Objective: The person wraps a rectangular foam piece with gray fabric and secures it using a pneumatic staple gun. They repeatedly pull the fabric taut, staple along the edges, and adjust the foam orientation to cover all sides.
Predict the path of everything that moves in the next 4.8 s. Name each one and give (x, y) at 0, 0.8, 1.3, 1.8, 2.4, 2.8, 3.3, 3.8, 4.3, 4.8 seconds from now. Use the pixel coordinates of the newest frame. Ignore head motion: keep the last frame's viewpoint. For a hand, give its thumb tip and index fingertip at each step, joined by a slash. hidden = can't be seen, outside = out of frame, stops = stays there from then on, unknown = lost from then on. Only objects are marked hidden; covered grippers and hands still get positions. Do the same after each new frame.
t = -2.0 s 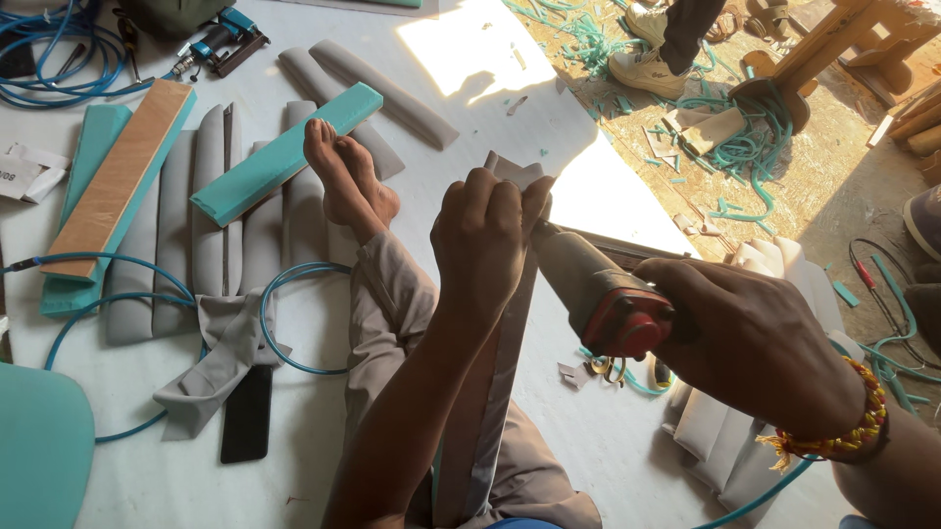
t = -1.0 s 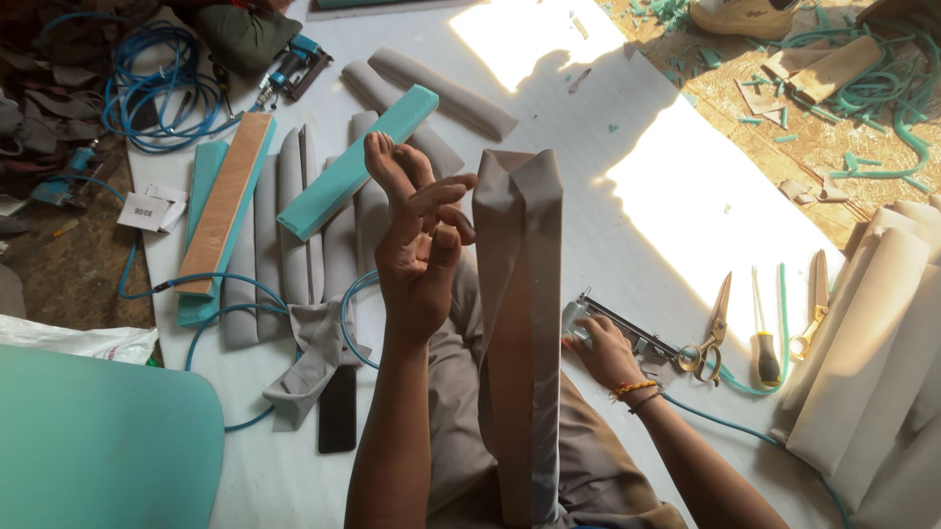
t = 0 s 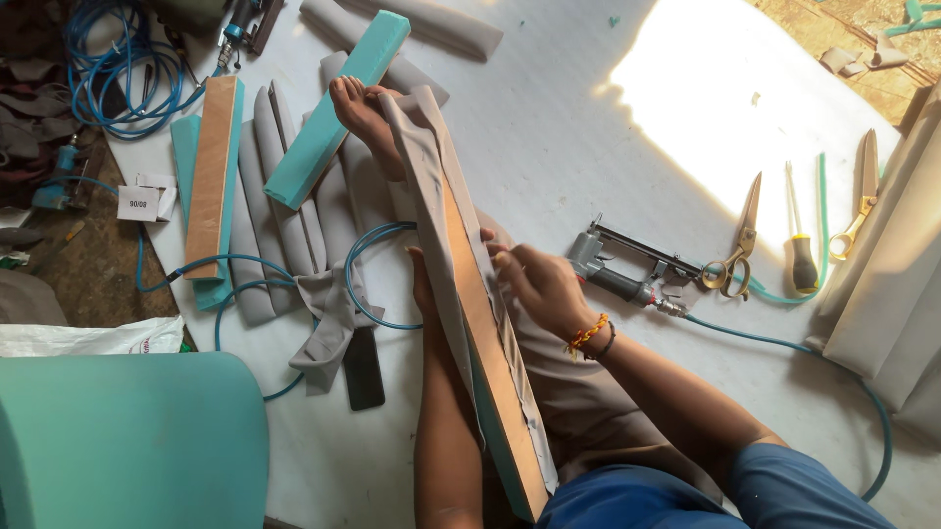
foam-padded board wrapped in gray fabric: (473, 309) (517, 271) (495, 278) (500, 286) (522, 274) (458, 280) (488, 292) (485, 284) (478, 283) (468, 280)
left hand: (408, 243)/(476, 216) (463, 347)/(496, 326) (474, 401)/(469, 386) (475, 409)/(469, 405) (565, 454)/(548, 434) (393, 247)/(421, 213) (429, 238)/(477, 221) (446, 251)/(450, 223) (470, 245)/(438, 211) (463, 247)/(428, 211)

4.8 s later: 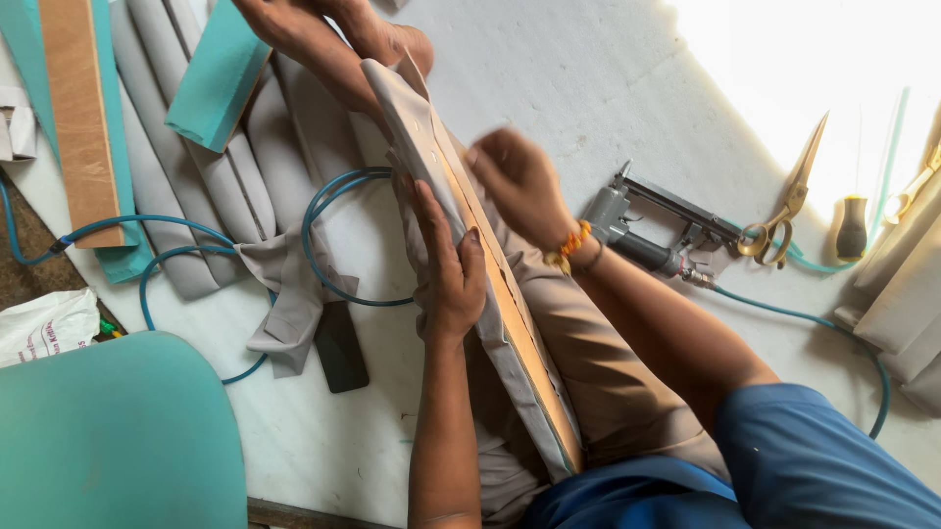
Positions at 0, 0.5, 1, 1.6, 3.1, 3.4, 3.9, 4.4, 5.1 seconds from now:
foam-padded board wrapped in gray fabric: (482, 279) (485, 271) (486, 267) (479, 272) (493, 304) (500, 297) (503, 302) (508, 300) (512, 298)
left hand: (471, 232)/(420, 184) (479, 227)/(419, 182) (491, 224)/(425, 175) (417, 215)/(398, 162) (450, 220)/(453, 182) (474, 225)/(458, 182) (488, 213)/(457, 171) (483, 219)/(470, 174) (486, 223)/(478, 178)
right hand: (462, 156)/(463, 155) (453, 186)/(467, 195) (450, 159)/(466, 182) (440, 161)/(458, 181) (482, 181)/(491, 202) (492, 180)/(502, 203) (491, 183)/(495, 199) (492, 186)/(503, 204) (517, 197)/(522, 206)

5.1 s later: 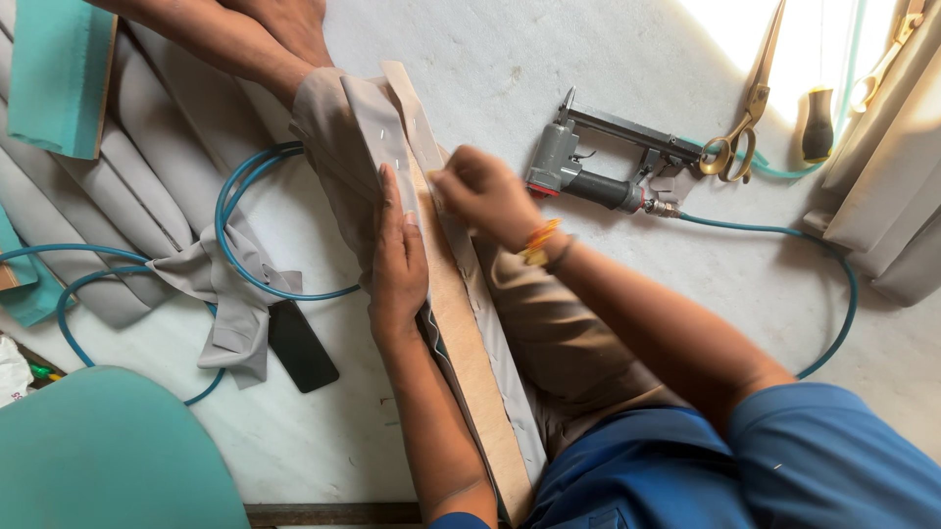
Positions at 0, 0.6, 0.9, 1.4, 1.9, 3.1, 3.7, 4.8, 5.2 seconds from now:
gray and red pneumatic staple gun: (606, 160) (587, 165) (510, 165) (555, 134) (580, 165) stops
foam-padded board wrapped in gray fabric: (453, 294) (444, 299) (446, 297) (454, 301) (464, 315) (464, 305) (470, 309) (474, 305) (454, 298)
left hand: (408, 214)/(386, 163) (419, 217)/(388, 165) (425, 214)/(392, 166) (430, 220)/(393, 168) (440, 220)/(401, 189) (428, 263)/(406, 210) (454, 259)/(420, 206) (483, 276)/(431, 206) (396, 240)/(394, 187)
right hand: (438, 176)/(448, 184) (595, 196)/(603, 162) (539, 203)/(531, 182) (567, 179)/(571, 139) (417, 156)/(425, 102) (375, 123)/(377, 118) (414, 125)/(409, 91) (451, 202)/(457, 197) (435, 202)/(433, 191)

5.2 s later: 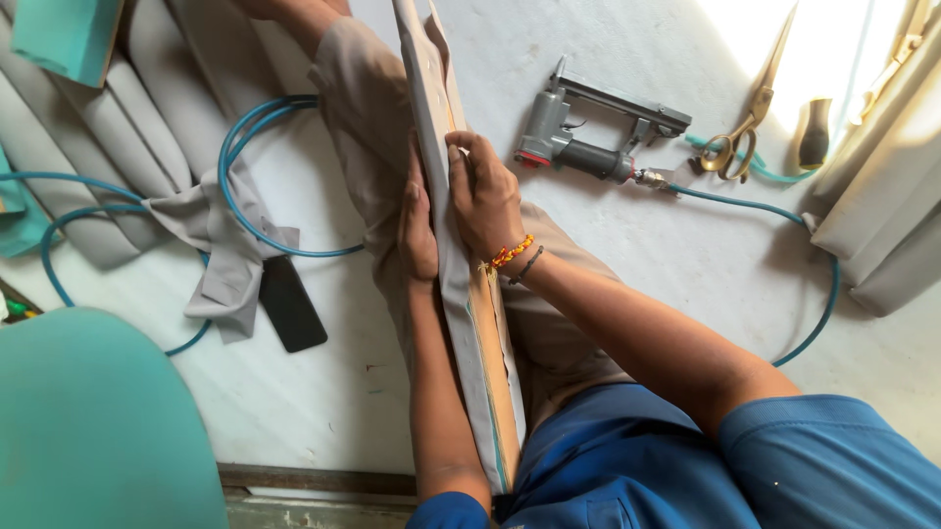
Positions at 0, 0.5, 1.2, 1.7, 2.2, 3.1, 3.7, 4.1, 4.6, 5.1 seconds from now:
gray and red pneumatic staple gun: (593, 129) (593, 129) (596, 119) (549, 105) (511, 127) (593, 118) stops
foam-padded board wrapped in gray fabric: (463, 250) (455, 242) (450, 242) (447, 247) (453, 252) (456, 242) (474, 238) (477, 240) (477, 227) (481, 251)
left hand: (410, 183)/(411, 131) (426, 178)/(408, 123) (428, 188)/(420, 134) (430, 190)/(435, 142) (438, 191)/(442, 154) (442, 165)/(378, 120) (424, 192)/(434, 148) (442, 210)/(423, 155) (462, 202)/(426, 149) (471, 200)/(435, 150)
right hand: (453, 147)/(452, 136) (443, 158)/(439, 139) (554, 150)/(575, 125) (563, 144)/(562, 103) (533, 163)/(534, 137) (472, 138)/(493, 82) (419, 62)/outside (405, 74)/(430, 6) (457, 94)/(472, 60) (456, 159)/(467, 177)

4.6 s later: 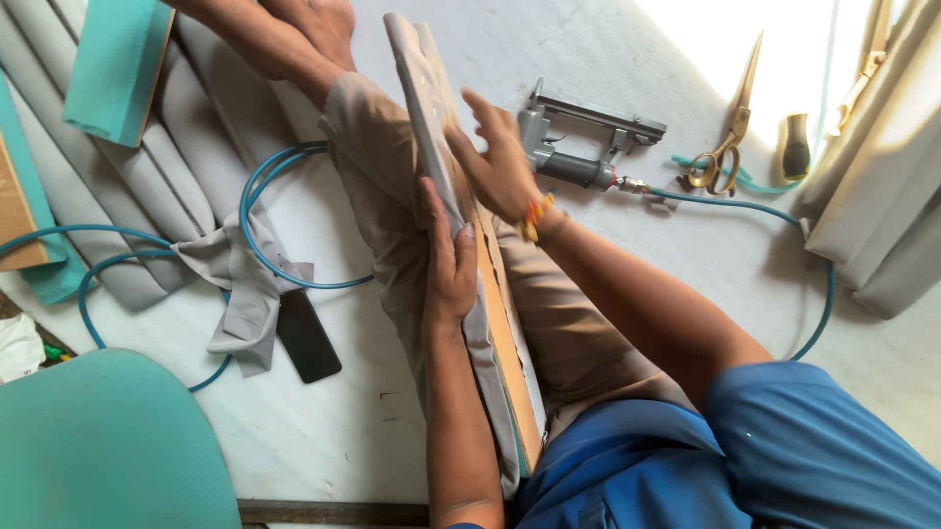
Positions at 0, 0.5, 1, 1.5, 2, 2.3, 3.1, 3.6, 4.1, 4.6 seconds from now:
gray and red pneumatic staple gun: (584, 143) (584, 143) (584, 143) (584, 143) (584, 143) (584, 143) (574, 128) (539, 144) (508, 169) (580, 111)
foam-padded board wrapped in gray fabric: (478, 253) (482, 275) (482, 271) (476, 272) (464, 277) (458, 276) (450, 267) (452, 265) (459, 271) (457, 253)
left hand: (462, 230)/(427, 184) (470, 228)/(435, 184) (473, 226)/(436, 183) (422, 229)/(415, 184) (418, 222)/(397, 176) (421, 221)/(401, 175) (427, 216)/(408, 173) (430, 217)/(409, 175) (431, 217)/(409, 172) (430, 189)/(371, 154)
right hand: (453, 134)/(465, 104) (455, 192)/(466, 207) (464, 181)/(472, 206) (453, 178)/(464, 196) (438, 190)/(450, 204) (431, 189)/(444, 202) (527, 160)/(546, 133) (553, 173)/(549, 139) (526, 183)/(522, 156) (556, 135)/(554, 120)

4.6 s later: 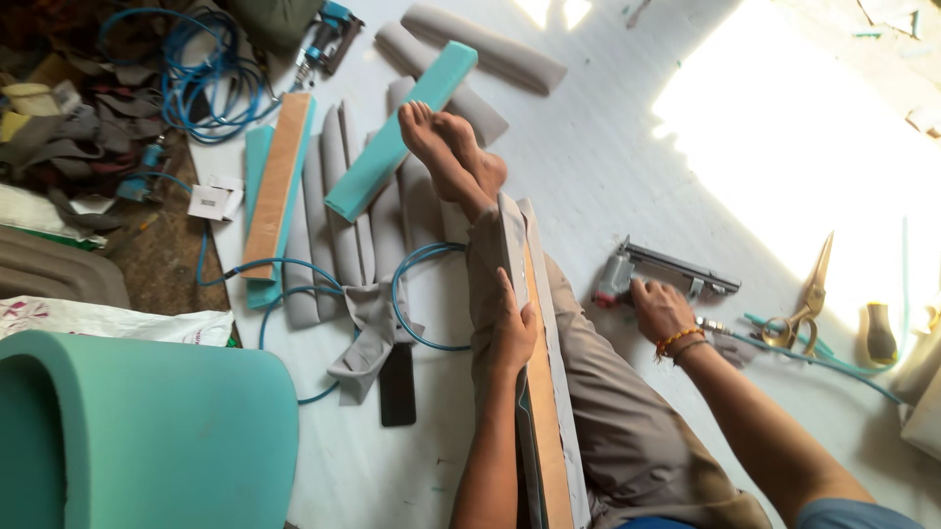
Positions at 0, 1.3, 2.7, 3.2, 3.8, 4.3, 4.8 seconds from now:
foam-padded board wrapped in gray fabric: (540, 360) (569, 347) (560, 319) (547, 356) (529, 384) (538, 406) (527, 396)
left hand: (531, 307)/(499, 274) (560, 354)/(543, 305) (568, 353)/(533, 308) (514, 327)/(533, 316) (490, 364)/(510, 345) (488, 362)/(525, 349) (482, 374)/(512, 372)
right hand: (638, 300)/(638, 289) (592, 203)/(568, 178) (594, 289)/(567, 296) (549, 307)/(546, 300) (517, 358)/(525, 323) (527, 350)/(529, 330) (534, 363)/(533, 345)

